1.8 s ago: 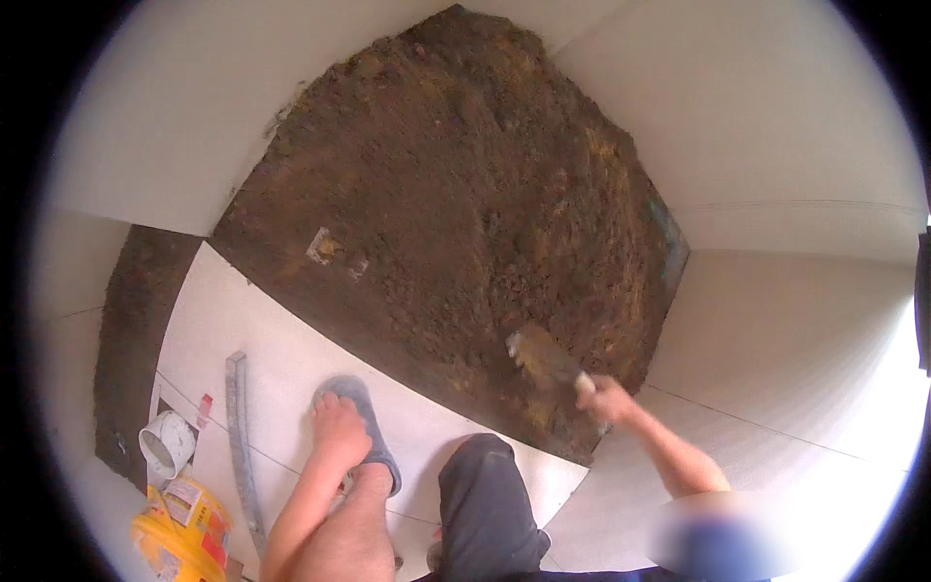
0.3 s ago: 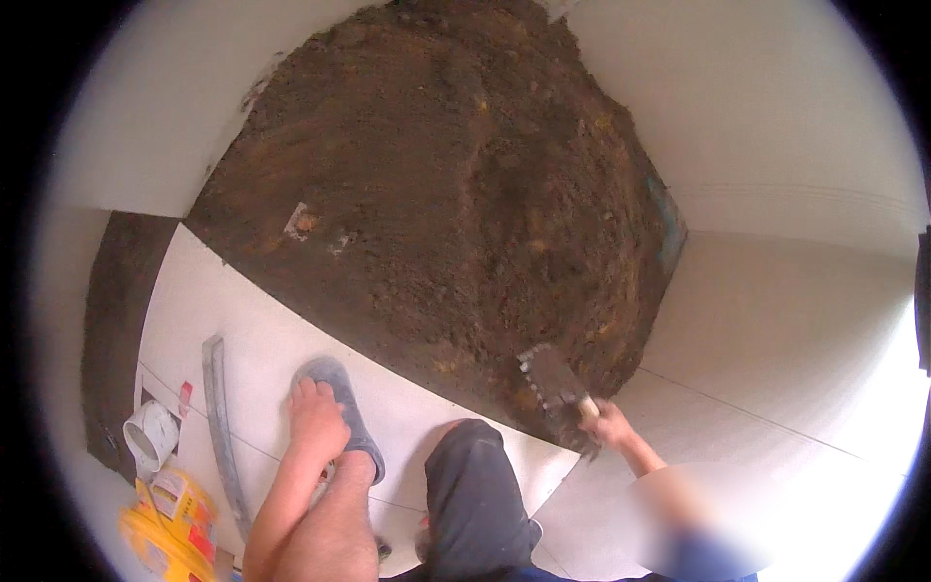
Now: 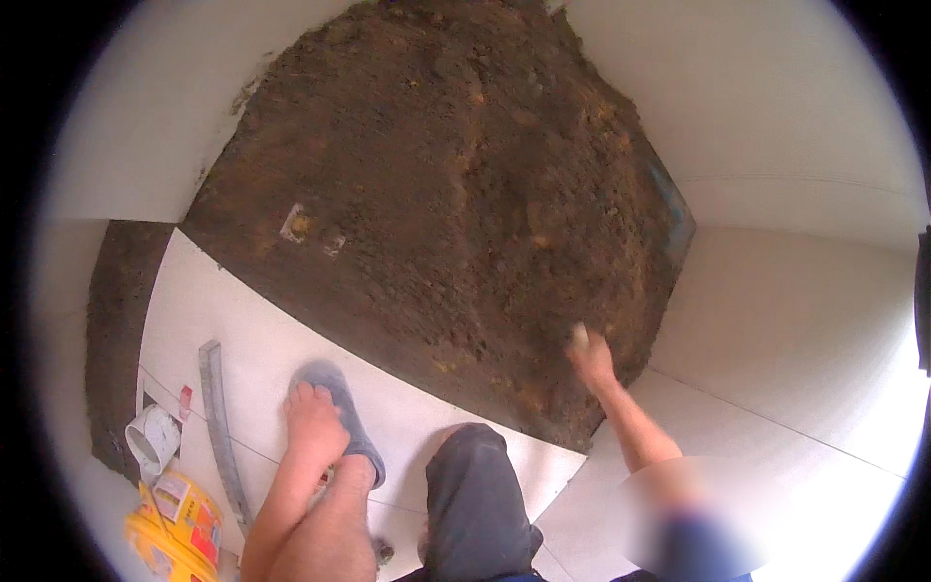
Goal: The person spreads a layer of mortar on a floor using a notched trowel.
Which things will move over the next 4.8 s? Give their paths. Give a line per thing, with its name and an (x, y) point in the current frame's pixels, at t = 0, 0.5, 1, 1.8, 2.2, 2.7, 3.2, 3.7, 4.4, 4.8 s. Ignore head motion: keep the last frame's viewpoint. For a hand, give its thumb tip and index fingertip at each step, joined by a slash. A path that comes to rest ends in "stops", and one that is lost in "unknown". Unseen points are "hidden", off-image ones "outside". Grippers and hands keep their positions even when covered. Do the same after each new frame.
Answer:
notched trowel with wooden handle: (572, 343) (590, 232) (596, 374) (625, 251) (685, 240) (564, 393) (651, 262) (577, 424) (575, 277) (673, 180)
right hand: (572, 347)/(582, 339) (597, 221)/(597, 233) (616, 389)/(612, 386) (641, 232)/(639, 238) (682, 253)/(682, 258) (570, 398)/(567, 409) (655, 252)/(646, 267) (585, 442)/(586, 444) (569, 288)/(570, 291) (664, 190)/(669, 211)

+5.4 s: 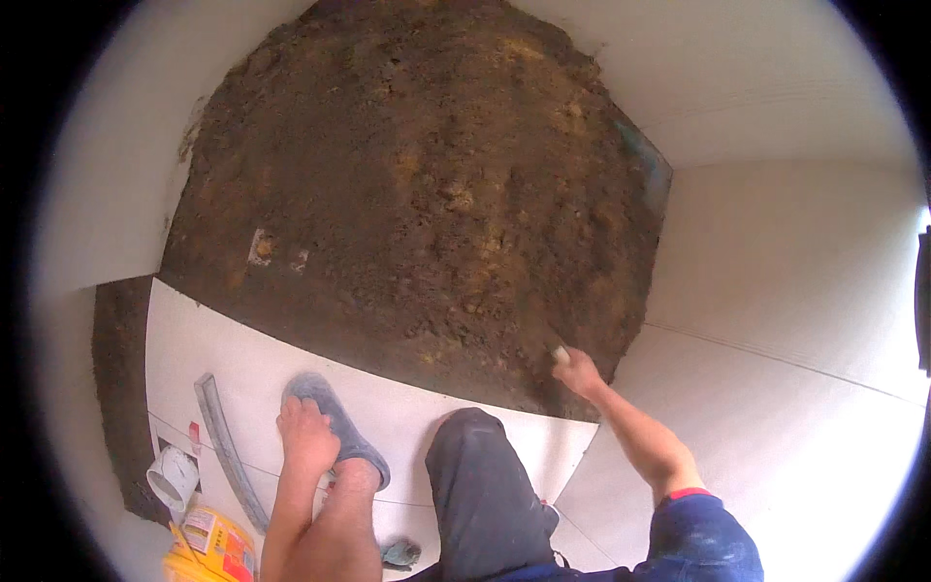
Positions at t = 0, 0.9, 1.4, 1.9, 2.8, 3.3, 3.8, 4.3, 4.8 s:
notched trowel with wooden handle: (554, 354) (586, 378) (594, 292) (600, 253) (588, 391) (580, 254) (658, 199) (531, 372) (585, 264)
right hand: (554, 369)/(559, 360) (593, 384)/(596, 385) (593, 306)/(598, 303) (607, 242)/(605, 246) (596, 399)/(599, 402) (577, 246)/(573, 255) (650, 211)/(658, 218) (562, 378)/(565, 367) (589, 266)/(596, 257)

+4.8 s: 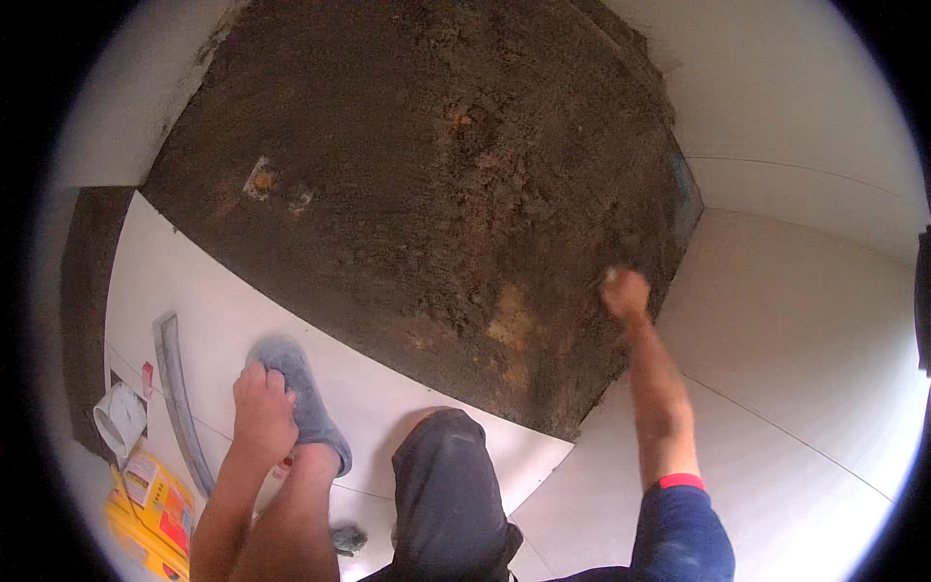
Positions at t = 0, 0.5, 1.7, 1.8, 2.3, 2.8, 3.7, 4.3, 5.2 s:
notched trowel with wooden handle: (599, 279) (538, 307) (446, 293) (410, 324) (502, 176) (525, 327) (561, 63) (557, 342) (684, 147)
left hand: (287, 401)/(277, 391) (294, 401)/(285, 389) (301, 401)/(289, 388) (302, 399)/(291, 386) (303, 401)/(292, 389) (300, 400)/(291, 389) (304, 393)/(296, 379) (307, 402)/(297, 389) (307, 392)/(292, 376)
right hand: (604, 282)/(612, 274) (581, 327)/(588, 327) (499, 322)/(503, 306) (462, 339)/(463, 326) (513, 188)/(520, 175) (550, 358)/(555, 349) (560, 43)/(567, 60) (557, 351)/(562, 339) (700, 162)/(700, 168)

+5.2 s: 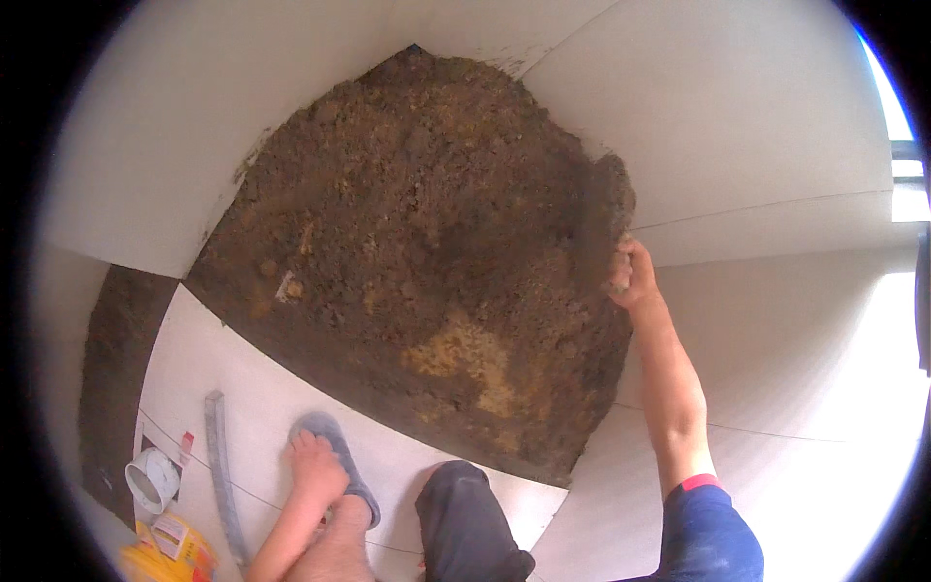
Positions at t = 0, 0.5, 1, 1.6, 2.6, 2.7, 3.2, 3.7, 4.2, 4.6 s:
notched trowel with wooden handle: (608, 240) (401, 366) (509, 305) (518, 367) (481, 365) (487, 369) (510, 403) (513, 400) (493, 329) (568, 328)
left hand: (335, 460)/(320, 448) (329, 465)/(315, 454) (324, 469)/(313, 460) (330, 463)/(320, 455) (316, 456)/(303, 451) (314, 451)/(301, 446) (311, 409)/(261, 380) (337, 385)/(301, 347) (445, 378)/(439, 365) (411, 380)/(406, 377)
right hand: (621, 249)/(622, 253) (433, 389)/(436, 380) (533, 324)/(537, 326) (511, 362)/(513, 353) (506, 396)/(518, 388) (509, 396)/(521, 388) (525, 408)/(534, 402) (524, 419)/(522, 419) (481, 332)/(481, 339) (575, 324)/(570, 331)

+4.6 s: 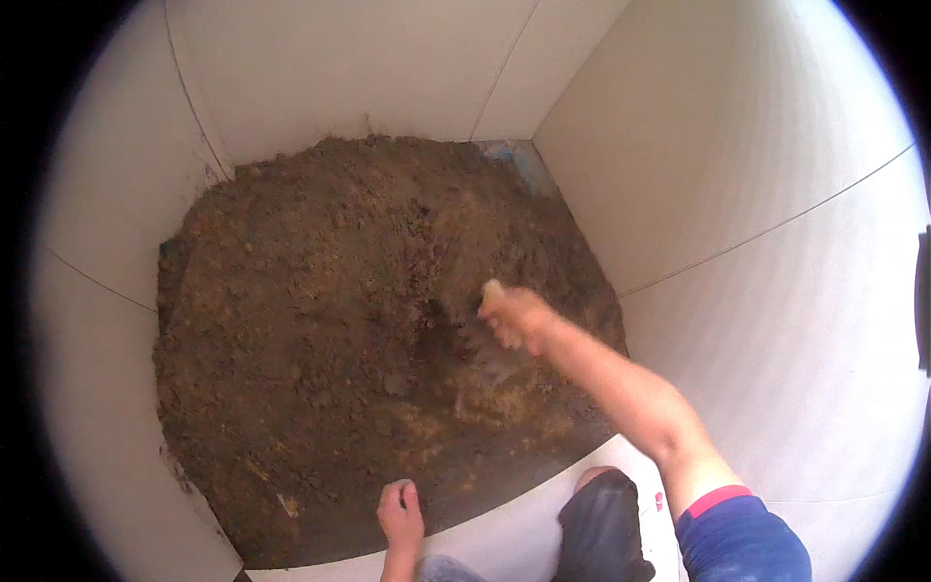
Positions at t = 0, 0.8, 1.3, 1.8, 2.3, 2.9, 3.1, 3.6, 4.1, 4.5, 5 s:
notched trowel with wooden handle: (480, 313) (470, 400) (502, 289) (488, 412) (547, 280) (526, 416) (554, 306) (629, 372) (651, 334) (648, 376) (599, 252)
left hand: (412, 487)/(410, 484) (486, 490)/(476, 481) (424, 543)/(424, 533) (465, 538)/(460, 535) (468, 567)/(469, 572) (487, 555)/(487, 559) (482, 561)/(485, 565) (495, 558)/(496, 559) (496, 557)/(495, 558) (500, 559)/(495, 558) (488, 568)/(483, 561)
right hand: (481, 303)/(486, 312) (466, 417)/(471, 419) (497, 265)/(502, 270) (498, 434)/(502, 437) (548, 246)/(548, 252) (535, 400)/(537, 411) (556, 291)/(553, 300) (632, 363)/(637, 375) (640, 329)/(648, 333) (634, 353)/(642, 360) (591, 233)/(592, 243)

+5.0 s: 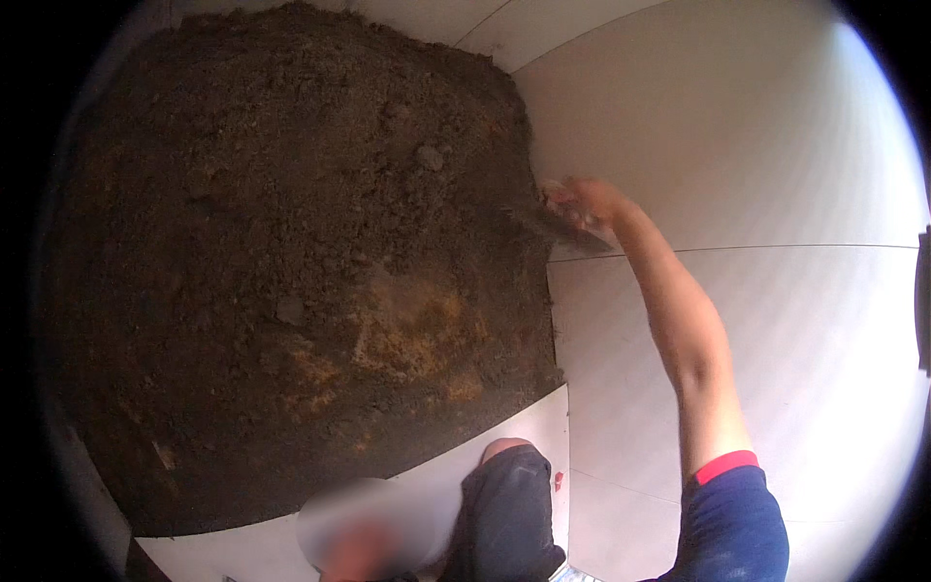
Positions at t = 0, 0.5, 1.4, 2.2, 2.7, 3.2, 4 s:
notched trowel with wooden handle: (561, 224) (553, 327) (568, 255) (549, 281) (347, 296) (421, 233) (310, 246)
left hand: (380, 535)/(374, 527) (386, 540)/(382, 532) (394, 541)/(388, 532) (410, 519)/(402, 518) (348, 523)/(347, 523) (363, 530)/(363, 532) (376, 522)/(373, 521)
right hand: (560, 203)/(556, 213) (550, 306)/(546, 308) (553, 246)/(551, 245) (551, 257)/(551, 253) (343, 323)/(352, 318) (420, 234)/(430, 234) (322, 281)/(332, 272)

